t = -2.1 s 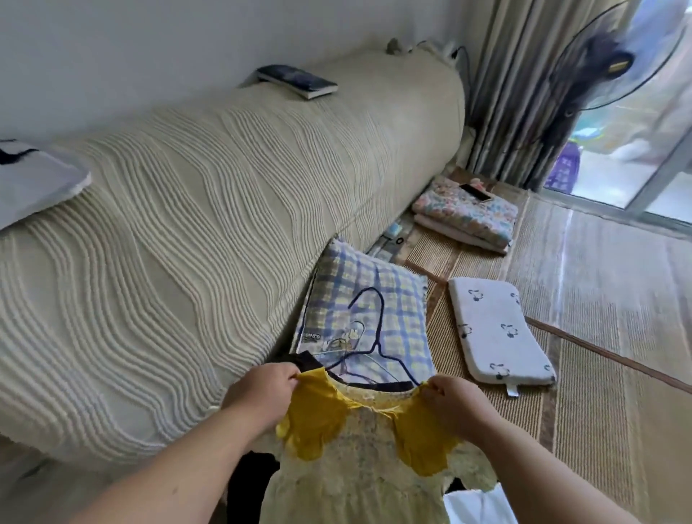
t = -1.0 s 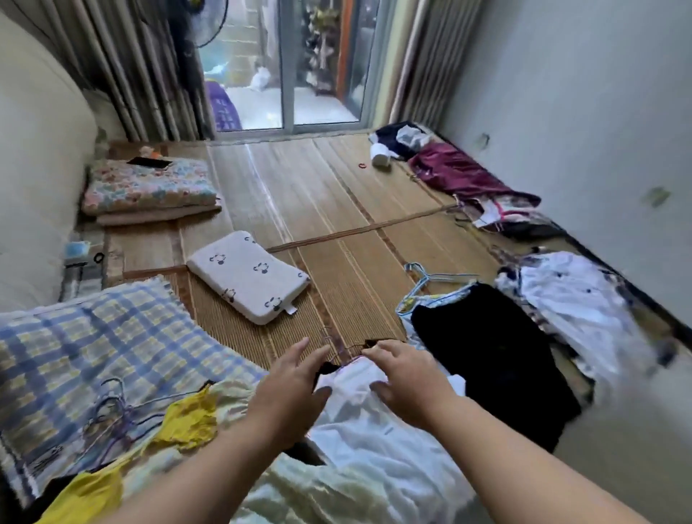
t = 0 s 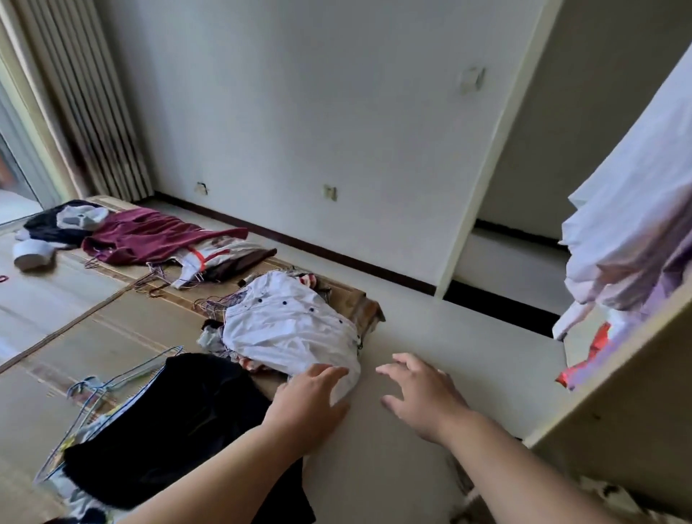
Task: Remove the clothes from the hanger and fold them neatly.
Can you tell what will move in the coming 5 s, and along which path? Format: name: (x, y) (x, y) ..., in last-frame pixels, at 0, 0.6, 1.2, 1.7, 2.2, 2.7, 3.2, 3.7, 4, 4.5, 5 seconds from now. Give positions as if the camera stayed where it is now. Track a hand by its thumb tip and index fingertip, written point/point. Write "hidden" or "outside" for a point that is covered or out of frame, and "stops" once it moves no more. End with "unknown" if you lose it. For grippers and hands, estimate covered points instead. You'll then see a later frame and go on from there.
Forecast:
white button shirt on hanger: (290, 327) (290, 327) (290, 327) (290, 327) (275, 324) (278, 290) (314, 224) (357, 166) (355, 154) (315, 142) (261, 136)
left hand: (349, 397)/(351, 362) (335, 266)/(331, 254) (297, 252)/(286, 248) (249, 284)/(238, 284) (238, 321)/(219, 314) (238, 280)/(244, 277) (281, 199)/(285, 199) (329, 148)/(332, 148) (328, 139)/(334, 139) (283, 126)/(284, 128) (233, 131)/(236, 131)
right hand: (379, 391)/(374, 361) (362, 261)/(356, 253) (319, 236)/(309, 233) (269, 267)/(259, 264) (258, 289)/(256, 287) (272, 249)/(268, 254) (313, 191)/(310, 192) (353, 141)/(348, 142) (349, 129)/(346, 132) (304, 114)/(300, 117) (243, 117)/(240, 118)

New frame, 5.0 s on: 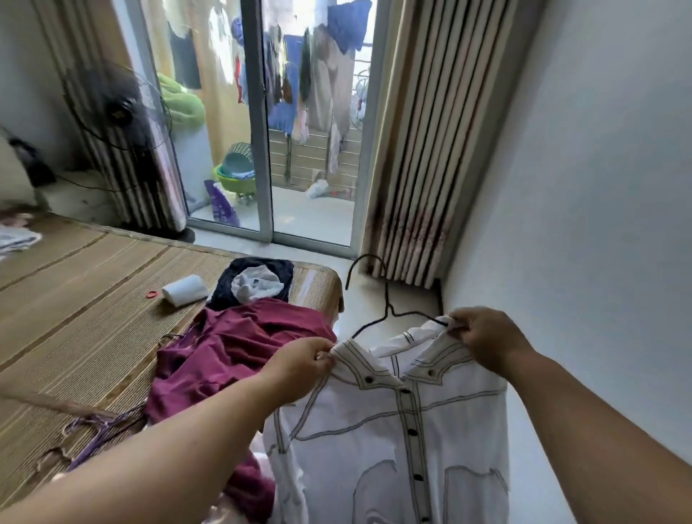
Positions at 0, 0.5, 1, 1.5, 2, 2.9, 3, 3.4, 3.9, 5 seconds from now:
white button shirt on hanger: (400, 443) (322, 333) (260, 315) (228, 340) (166, 381) stops
left hand: (338, 355)/(344, 360) (274, 310)/(277, 309) (195, 306)/(199, 306) (172, 339)/(177, 339) (168, 332)/(151, 332) outside outside outside outside outside
right hand: (448, 329)/(438, 325) (337, 269)/(333, 269) (249, 262)/(248, 264) (216, 303)/(214, 306) (193, 315)/(174, 309) outside outside outside outside outside

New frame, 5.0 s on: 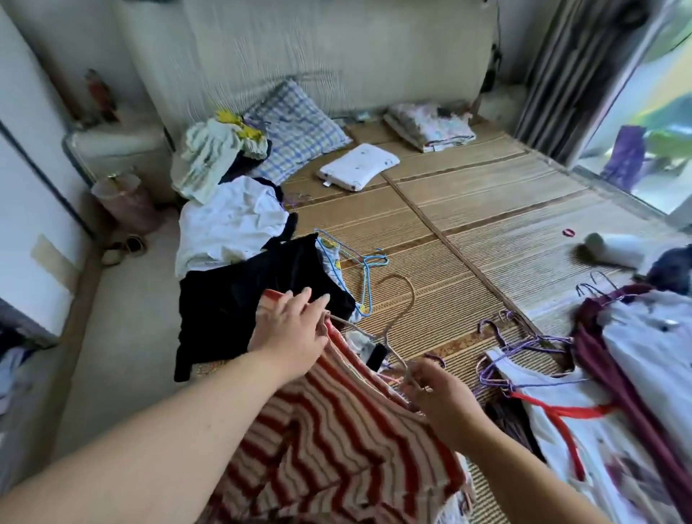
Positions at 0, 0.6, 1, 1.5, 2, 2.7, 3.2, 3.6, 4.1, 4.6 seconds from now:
red striped top on hanger: (335, 443) (267, 406) (148, 458) (51, 420) (27, 321) (133, 225) (234, 269) (246, 286) (253, 304) (281, 258)
left hand: (326, 330)/(326, 291) outside unknown
right hand: (401, 387)/(404, 390) (423, 415)/(423, 294) unknown

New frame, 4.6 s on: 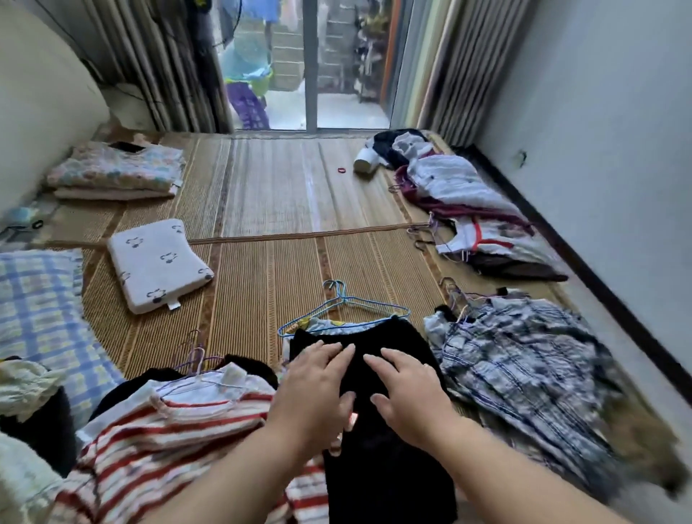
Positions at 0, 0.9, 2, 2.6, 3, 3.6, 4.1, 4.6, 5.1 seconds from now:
plaid shirt on hanger: (530, 373) (530, 373) (515, 342) (522, 345) (605, 285) outside outside outside outside
left hand: (355, 385)/(353, 333) (669, 405)/(645, 363) (488, 327)/(473, 313) (475, 326)/(459, 306) (542, 247)/(550, 248) outside outside outside outside
right hand: (369, 391)/(363, 347) outside (519, 309)/(507, 292) (534, 305)/(521, 297) (630, 237)/(620, 225) outside outside outside outside

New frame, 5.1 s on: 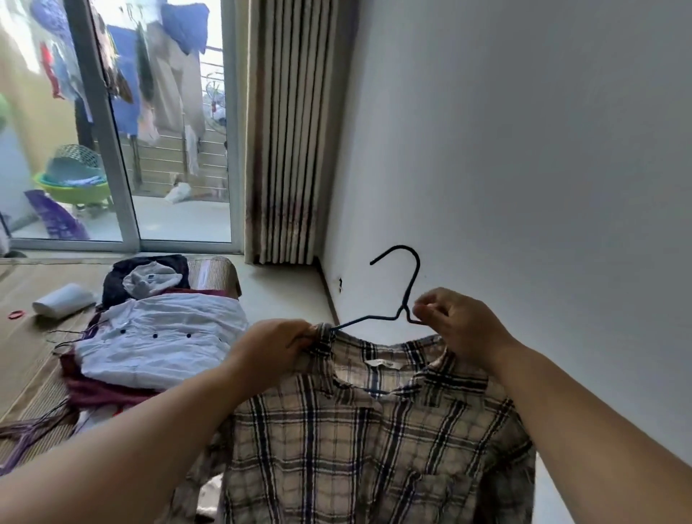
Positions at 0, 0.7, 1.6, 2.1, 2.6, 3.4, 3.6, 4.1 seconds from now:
plaid shirt on hanger: (373, 448) (295, 287) (189, 284) (143, 309) (103, 376) stops
left hand: (311, 339)/(304, 345) (235, 258)/(242, 260) (130, 289)/(133, 290) (89, 306)/(95, 308) (87, 323)/(63, 331) (113, 311)/(70, 318) (141, 342)/(93, 349) (169, 467)/(102, 499)
right hand: (411, 305)/(410, 306) (312, 235)/(308, 233) (176, 236)/(174, 238) (123, 267)/(116, 270) (111, 298)/(90, 296) (100, 287)/(47, 281) (130, 326)/(72, 327) (146, 464)/(62, 498)

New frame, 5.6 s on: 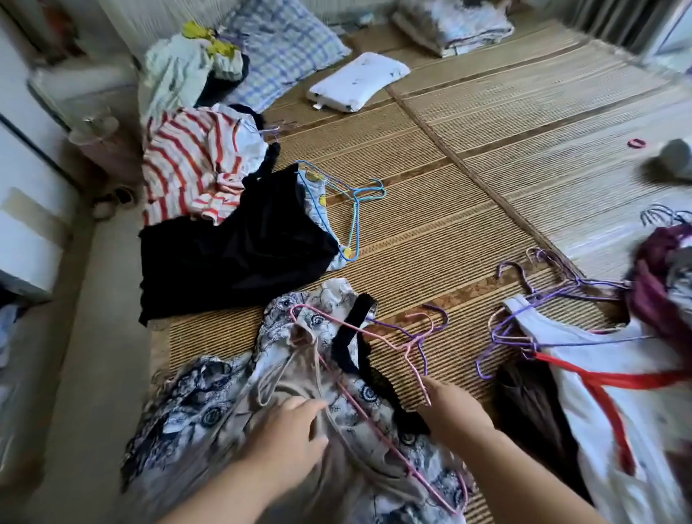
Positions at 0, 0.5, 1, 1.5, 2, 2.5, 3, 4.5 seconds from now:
beige camisole on pink hanger: (324, 465) (291, 481) outside hidden hidden outside (686, 407) outside
left hand: (327, 428)/(331, 388) (300, 372)/(306, 327) (166, 101)/(176, 141) unknown
right hand: (424, 406)/(416, 385) (425, 383)/(419, 377) (615, 238)/(620, 220) unknown

